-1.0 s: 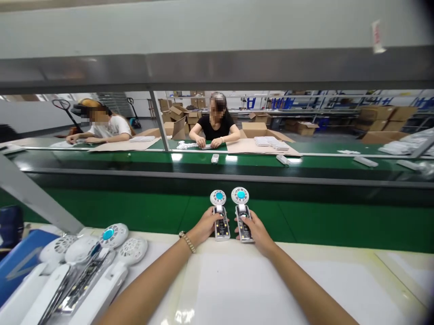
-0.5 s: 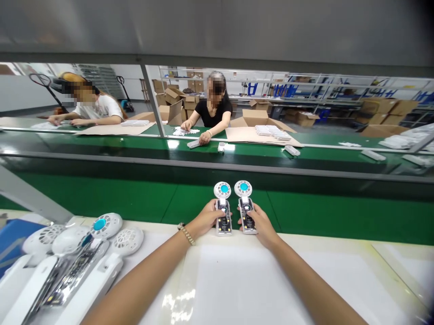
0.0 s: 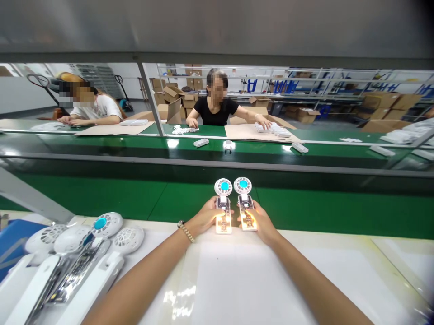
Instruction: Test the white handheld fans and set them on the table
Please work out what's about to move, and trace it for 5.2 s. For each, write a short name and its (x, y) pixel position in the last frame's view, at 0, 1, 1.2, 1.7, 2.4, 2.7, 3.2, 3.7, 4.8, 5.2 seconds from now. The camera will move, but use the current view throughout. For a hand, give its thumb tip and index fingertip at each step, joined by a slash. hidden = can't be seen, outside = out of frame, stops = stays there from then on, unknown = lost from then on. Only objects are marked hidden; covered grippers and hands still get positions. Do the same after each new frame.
white handheld fan with blue center: (223, 208) (223, 207) (223, 208) (223, 207) (224, 207) (224, 207) (224, 207) (225, 207) (222, 229) (196, 262)
white handheld fan with blue center: (246, 206) (245, 206) (245, 206) (245, 206) (245, 205) (245, 206) (246, 205) (246, 206) (251, 228) (222, 276)
left hand: (228, 212)/(225, 200) (227, 213)/(225, 201) (228, 213)/(226, 202) (228, 213)/(225, 201) (228, 217)/(226, 202) (228, 218)/(227, 201) (228, 218)/(227, 201) (229, 217)/(228, 200) (234, 208)/(231, 205) (207, 262)/(194, 219)
right hand: (244, 208)/(244, 200) (244, 209)/(243, 200) (244, 210)/(243, 201) (245, 210)/(244, 200) (245, 213)/(245, 200) (245, 213)/(244, 200) (244, 212)/(244, 200) (246, 213)/(245, 201) (252, 205)/(244, 205) (222, 266)/(233, 230)

